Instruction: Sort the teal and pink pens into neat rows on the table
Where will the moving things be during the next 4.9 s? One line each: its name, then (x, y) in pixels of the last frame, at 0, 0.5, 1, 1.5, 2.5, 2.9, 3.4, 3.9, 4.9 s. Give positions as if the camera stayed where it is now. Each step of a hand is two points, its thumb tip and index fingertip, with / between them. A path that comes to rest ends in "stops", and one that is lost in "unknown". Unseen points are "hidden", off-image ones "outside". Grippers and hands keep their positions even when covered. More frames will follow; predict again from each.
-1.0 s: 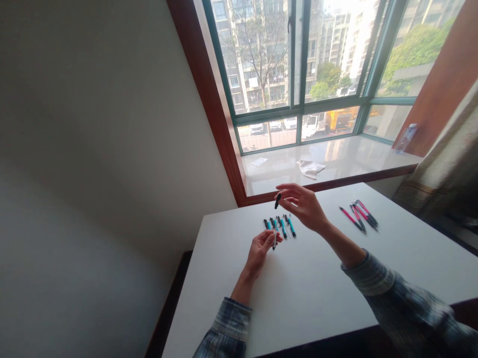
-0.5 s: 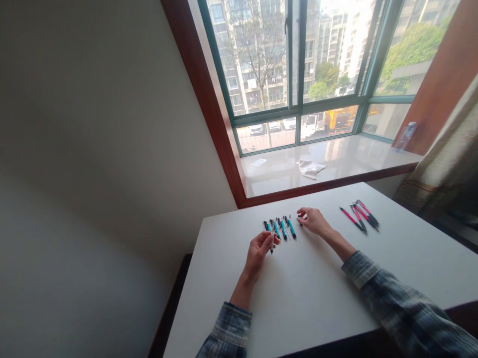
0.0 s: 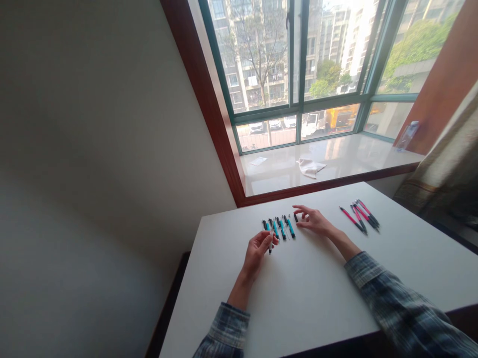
gray pen barrel with black end: (270, 244) (270, 245) (269, 244) (266, 246) (259, 240) (251, 239) (252, 239) (261, 243) (266, 244)
thin pen refill: (272, 232) (272, 232) (272, 232) (289, 215) (276, 244) (297, 234) (296, 227) hidden hidden
left hand: (273, 236)/(275, 237) (273, 235)/(275, 236) (271, 234)/(274, 236) (272, 235)/(274, 236) (273, 236)/(273, 241) (266, 232)/(265, 233) (267, 234)/(267, 235) (277, 238)/(277, 238) (279, 240)/(279, 235)
right hand: (299, 224)/(293, 207) (296, 224)/(291, 203) (281, 230)/(278, 228) (286, 219)/(284, 219) (282, 253)/(279, 251) (300, 238)/(297, 235) (296, 229)/(294, 227) (292, 229)/(289, 228) (292, 212)/(290, 211)

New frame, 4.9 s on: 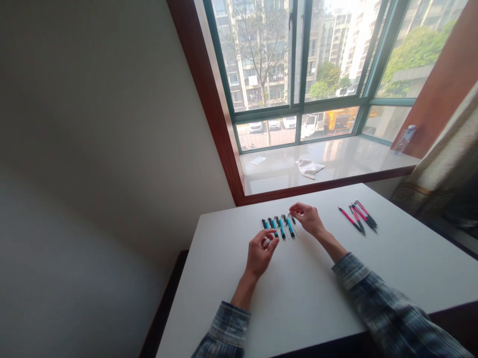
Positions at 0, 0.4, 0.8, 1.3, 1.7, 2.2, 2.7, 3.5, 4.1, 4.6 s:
gray pen barrel with black end: (266, 243) (262, 240) (259, 237) (259, 235) (270, 242) (273, 233) (280, 229) (283, 229) (306, 230) (300, 231)
left hand: (279, 239)/(279, 234) (272, 233)/(274, 230) (266, 230)/(272, 229) (267, 230)/(273, 230) (264, 229)/(276, 226) (266, 230)/(267, 224) (272, 234)/(270, 231) (279, 239)/(277, 237) stops
right hand: (291, 211)/(290, 211) (293, 213)/(290, 213) (303, 229)/(300, 231) (301, 234)/(296, 235) (273, 252)/(275, 244) (280, 237)/(281, 237) (288, 229)/(286, 225) (287, 226)/(284, 220) (306, 230)/(298, 228) (304, 234)/(295, 231)

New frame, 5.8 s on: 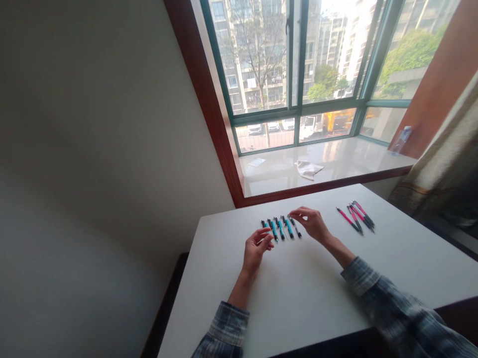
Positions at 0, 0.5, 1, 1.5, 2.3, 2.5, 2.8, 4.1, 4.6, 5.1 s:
pink pen barrel: (344, 216) (344, 216) (344, 216) (345, 215) (266, 302) (269, 299) (273, 304) (267, 309) (248, 299) (245, 297)
small metal pen tip: hidden hidden hidden hidden hidden (288, 264) (294, 280) (286, 284) (269, 259) (267, 249)
black pen grip section: (356, 228) (356, 228) (356, 228) (333, 241) (283, 271) (283, 271) (287, 289) (279, 293) (253, 282) (251, 279)
left hand: (273, 236)/(272, 231) (271, 235)/(270, 232) (271, 235)/(270, 233) (270, 235)/(269, 233) (277, 279)/(279, 266) (276, 287)/(279, 274) (281, 298)/(284, 291) (272, 293)/(277, 305) (248, 289)/(260, 286) (250, 290)/(255, 291)
right hand: (291, 218)/(289, 218) (292, 220)/(289, 221) (292, 220)/(290, 221) (347, 219)/(346, 212) (279, 290)/(269, 297) (280, 291)/(275, 296) (294, 274)/(305, 294) (291, 283)/(287, 285) (273, 258)/(268, 256) (271, 251)/(265, 249)

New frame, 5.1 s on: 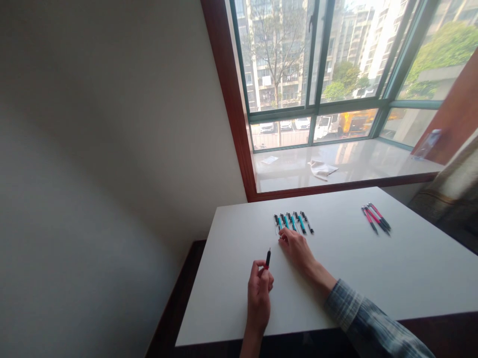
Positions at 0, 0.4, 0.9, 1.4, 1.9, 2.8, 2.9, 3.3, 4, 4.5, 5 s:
pink pen barrel: (264, 271) (270, 270) (285, 272) (283, 271) (283, 271) (282, 272) (282, 271) (280, 269) stops
black pen grip section: (268, 259) (276, 257) (292, 260) (285, 261) (284, 260) (286, 240) (292, 230) (293, 250) (285, 242) stops
thin pen refill: hidden hidden hidden hidden hidden (283, 260) (282, 261) (277, 257) stops
left hand: (267, 268)/(270, 271) (274, 269)/(275, 268) (285, 270)/(290, 283) (282, 268)/(289, 274) (282, 270)/(288, 272) (284, 271)/(289, 270) (283, 271)/(289, 270) (280, 269)/(285, 270) stops
right hand: (284, 240)/(279, 237) (286, 258)/(289, 260) (285, 261)/(294, 268) (289, 258)/(283, 241) (285, 260)/(281, 241) (290, 239)/(284, 222) (296, 228)/(292, 213) (293, 253)/(288, 253) (290, 250)/(281, 227) (290, 251)/(281, 232) (291, 247)/(286, 241)

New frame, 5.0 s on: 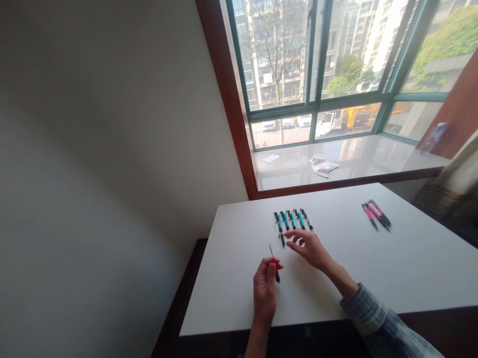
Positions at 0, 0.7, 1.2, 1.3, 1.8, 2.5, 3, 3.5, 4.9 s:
pink pen barrel: (275, 265) (278, 267) (263, 271) (261, 269) (242, 266) (241, 264) (244, 264) (250, 263) (259, 265)
thin pen refill: (271, 251) (306, 250) (283, 273) (288, 275) (276, 256) (274, 251) (281, 238) (285, 247) (285, 247)
left hand: (274, 263)/(280, 264) (283, 267)/(286, 272) (277, 262)/(278, 267) (275, 261)/(277, 268) (252, 256)/(251, 257) (253, 256)/(253, 258) (255, 255)/(254, 254) (259, 256)/(261, 253) (268, 259)/(270, 255)
right hand: (288, 243)/(283, 237) (297, 241)/(291, 243) (280, 269)/(277, 270) (280, 272)/(278, 271) (277, 265)/(273, 263) (275, 266)/(269, 271) (282, 257)/(276, 263) (286, 259)/(276, 256) (280, 233)/(279, 236)

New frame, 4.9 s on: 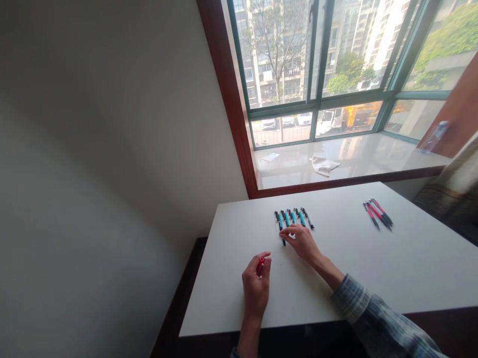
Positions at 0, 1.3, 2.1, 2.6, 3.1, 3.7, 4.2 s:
pink pen barrel: (260, 266) (281, 273) (295, 259) (301, 242) (291, 249) stops
left hand: (269, 259)/(270, 255) (277, 262)/(279, 252) (285, 264)/(283, 260) (279, 260)/(276, 257) (276, 259)/(274, 256) (276, 259)/(275, 257) (282, 261)/(282, 260)
right hand: (281, 233)/(279, 235) (285, 285)/(287, 285) (300, 254)/(297, 251) (301, 244)/(297, 239) (295, 263)/(286, 259) (292, 262)/(283, 256) (286, 258)/(283, 257)

